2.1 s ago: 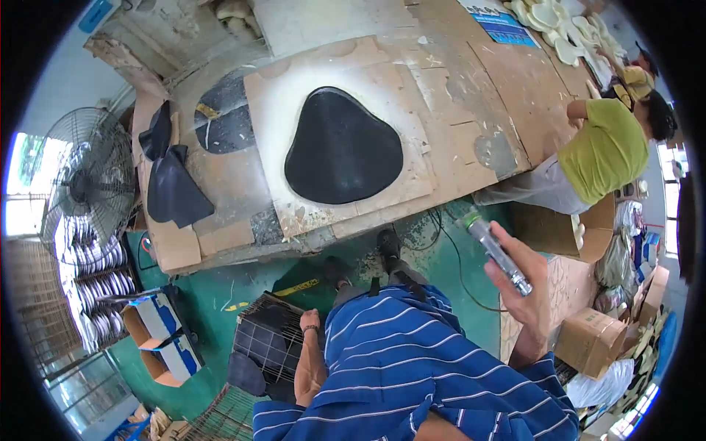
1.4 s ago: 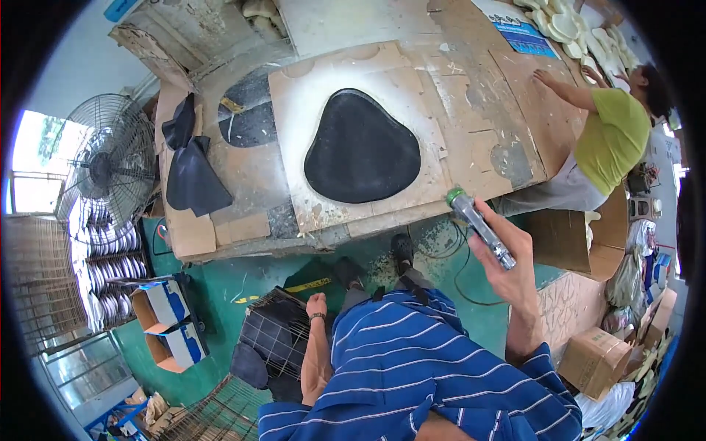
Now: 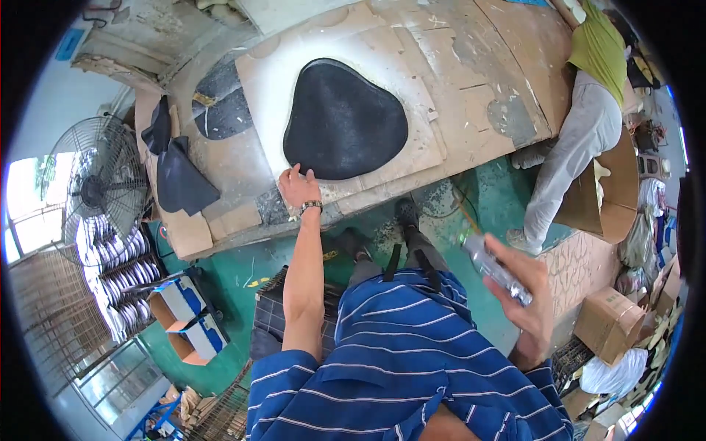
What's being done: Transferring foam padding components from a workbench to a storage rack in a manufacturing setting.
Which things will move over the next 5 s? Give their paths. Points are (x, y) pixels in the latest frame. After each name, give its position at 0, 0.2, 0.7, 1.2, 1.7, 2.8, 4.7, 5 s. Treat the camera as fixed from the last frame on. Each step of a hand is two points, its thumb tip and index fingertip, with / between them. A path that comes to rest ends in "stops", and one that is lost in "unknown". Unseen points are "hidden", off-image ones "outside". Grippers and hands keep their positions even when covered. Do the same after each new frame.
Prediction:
metal spray gun: (495, 270) (522, 233) (387, 149) (370, 156) (384, 158) (387, 150) (435, 89) (398, 61)
black saddle-shaped pad: (343, 123) (349, 120) (346, 80) (208, 109) (269, 331) (335, 339) stops
left hand: (307, 173)/(299, 166) (312, 172)/(306, 164) (309, 109)/(307, 109) (167, 164)/(172, 137) (284, 337)/(271, 324) (342, 291)/(344, 294) (368, 159)/(344, 149) (366, 155)/(327, 157)
right hand: (489, 284)/(490, 237) (506, 269)/(512, 224) (389, 169)/(389, 149) (379, 170)/(380, 160) (402, 145)/(403, 143) (409, 129)/(413, 131) (445, 114)/(458, 88) (374, 137)/(368, 112)

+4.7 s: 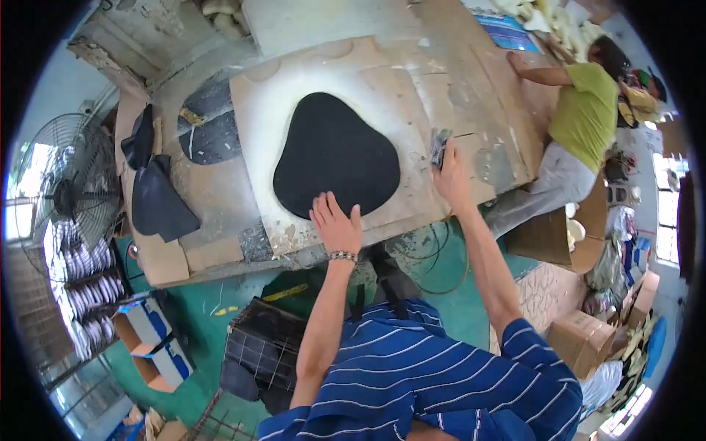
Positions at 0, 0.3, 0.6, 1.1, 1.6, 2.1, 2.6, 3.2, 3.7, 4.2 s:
metal spray gun: (440, 149) (407, 117) (407, 117) (407, 117) (407, 117) (427, 125) (475, 152) (484, 308) (454, 341) (456, 336)
black saddle-shaped pad: (335, 158) (335, 158) (335, 158) (335, 158) (335, 158) (335, 158) (335, 158) (332, 162) (323, 174) (323, 174)
left hand: (357, 207)/(333, 195) (353, 201)/(312, 200) (346, 200)/(306, 200) (359, 194)/(316, 195) (357, 197)/(313, 196) unknown
right hand: (435, 164)/(450, 140) (364, 185)/(360, 158) (314, 170)/(299, 161) (301, 131)/(289, 116) (375, 89)/(375, 75) (425, 170)/(433, 152) (462, 184)/(467, 181) (476, 309)/(479, 261) (457, 322)/(459, 273) (460, 322)/(463, 276)

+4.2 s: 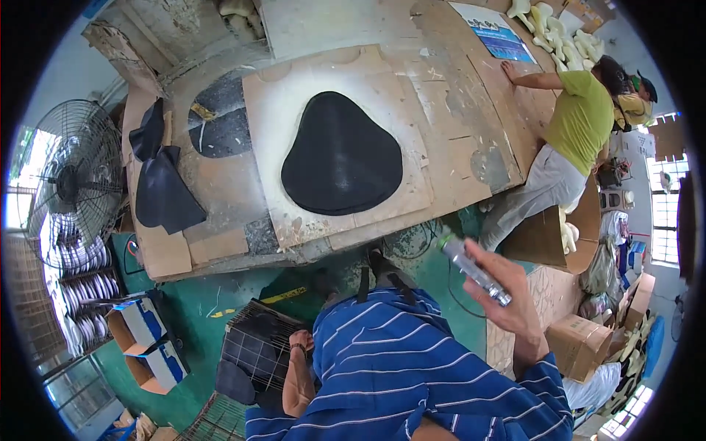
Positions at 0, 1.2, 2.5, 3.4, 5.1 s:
metal spray gun: (475, 270) (480, 224) (498, 265) (504, 255) (250, 396)
black saddle-shaped pad: (341, 157) (341, 157) (341, 157) (363, 151) (210, 389)
left hand: (304, 335)/(308, 336) (302, 305)/(303, 298) (304, 273)/(304, 268) (305, 191)/(297, 185) (237, 383)/(228, 374)
right hand: (469, 291)/(471, 244) (465, 252)/(469, 204) (488, 290)/(489, 247) (484, 285)/(487, 243) (323, 337)/(310, 319)

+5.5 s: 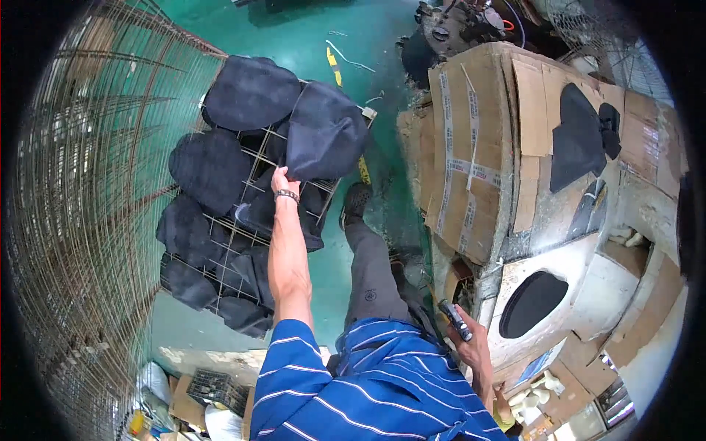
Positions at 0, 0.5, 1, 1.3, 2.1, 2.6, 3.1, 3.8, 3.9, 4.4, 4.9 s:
metal spray gun: (456, 321) (463, 306) (474, 315) (481, 334) (506, 412) (509, 413) (500, 414) (515, 402) (510, 405) (500, 419) (492, 424)
wire grid panel: hidden (113, 195) (122, 300) (227, 282) (430, 240) stops
left hand: (285, 164)/(284, 158) (200, 195)/(173, 193) (159, 257)/(118, 271) (321, 252)/(298, 238) (400, 226)/(400, 226) (410, 237)/(408, 228) (398, 232)/(398, 230) (399, 233)/(398, 227) (396, 231)/(395, 227) (422, 235)/(421, 227) (514, 258)/(518, 255)
right hand: (452, 332)/(458, 309) (459, 318)/(463, 294) (469, 329)/(474, 305) (475, 345)/(483, 324) (502, 412)/(513, 408) (503, 413)/(519, 408) (493, 414)/(510, 406) (509, 403)/(523, 399) (505, 405)/(519, 402) (493, 421)/(511, 413) (484, 426)/(503, 418)

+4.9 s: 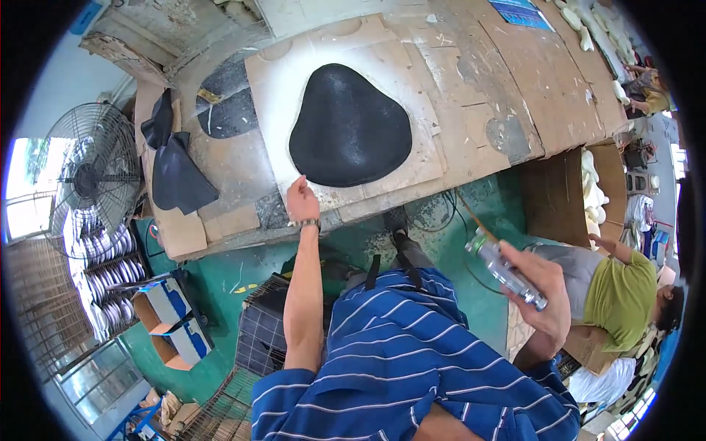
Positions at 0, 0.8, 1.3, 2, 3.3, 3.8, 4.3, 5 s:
metal spray gun: (506, 271) (511, 237) (483, 236) (391, 274) (301, 337) (411, 296) (498, 258) (496, 237)
black saddle-shaped pad: (349, 129) (357, 128) (341, 85) (233, 300) (254, 359) stops
left hand: (307, 187)/(304, 179) (315, 170)/(309, 164) (301, 108)/(304, 93) (244, 341)/(228, 324) (288, 348)/(292, 347) (322, 280)/(318, 273) (329, 235)/(329, 221) (325, 312)/(324, 312)
right hand: (506, 286)/(502, 242) (506, 257)/(511, 212) (478, 250)/(478, 211) (402, 289)/(378, 263) (309, 347)/(295, 330) (409, 310)/(400, 275) (492, 273)/(491, 229) (490, 255)/(494, 208)

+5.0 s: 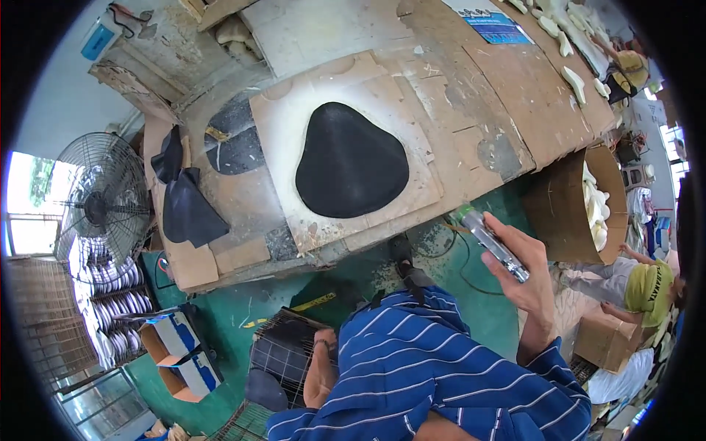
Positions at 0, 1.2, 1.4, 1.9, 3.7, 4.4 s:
metal spray gun: (491, 243) (494, 235) (490, 267) (495, 256) (472, 265) (334, 346)
black saddle-shaped pad: (351, 163) (351, 163) (351, 163) (351, 163) (233, 173) (324, 394)
left hand: (336, 338)/(334, 338) (334, 327)/(338, 323) (331, 320)/(335, 314) (329, 287)/(331, 277) (232, 242)/(227, 224) (330, 413)/(324, 409)
right hand: (488, 260)/(487, 217) (492, 250)/(488, 211) (494, 280)/(480, 240) (495, 277)/(492, 229) (473, 277)/(459, 251) (344, 351)/(323, 340)

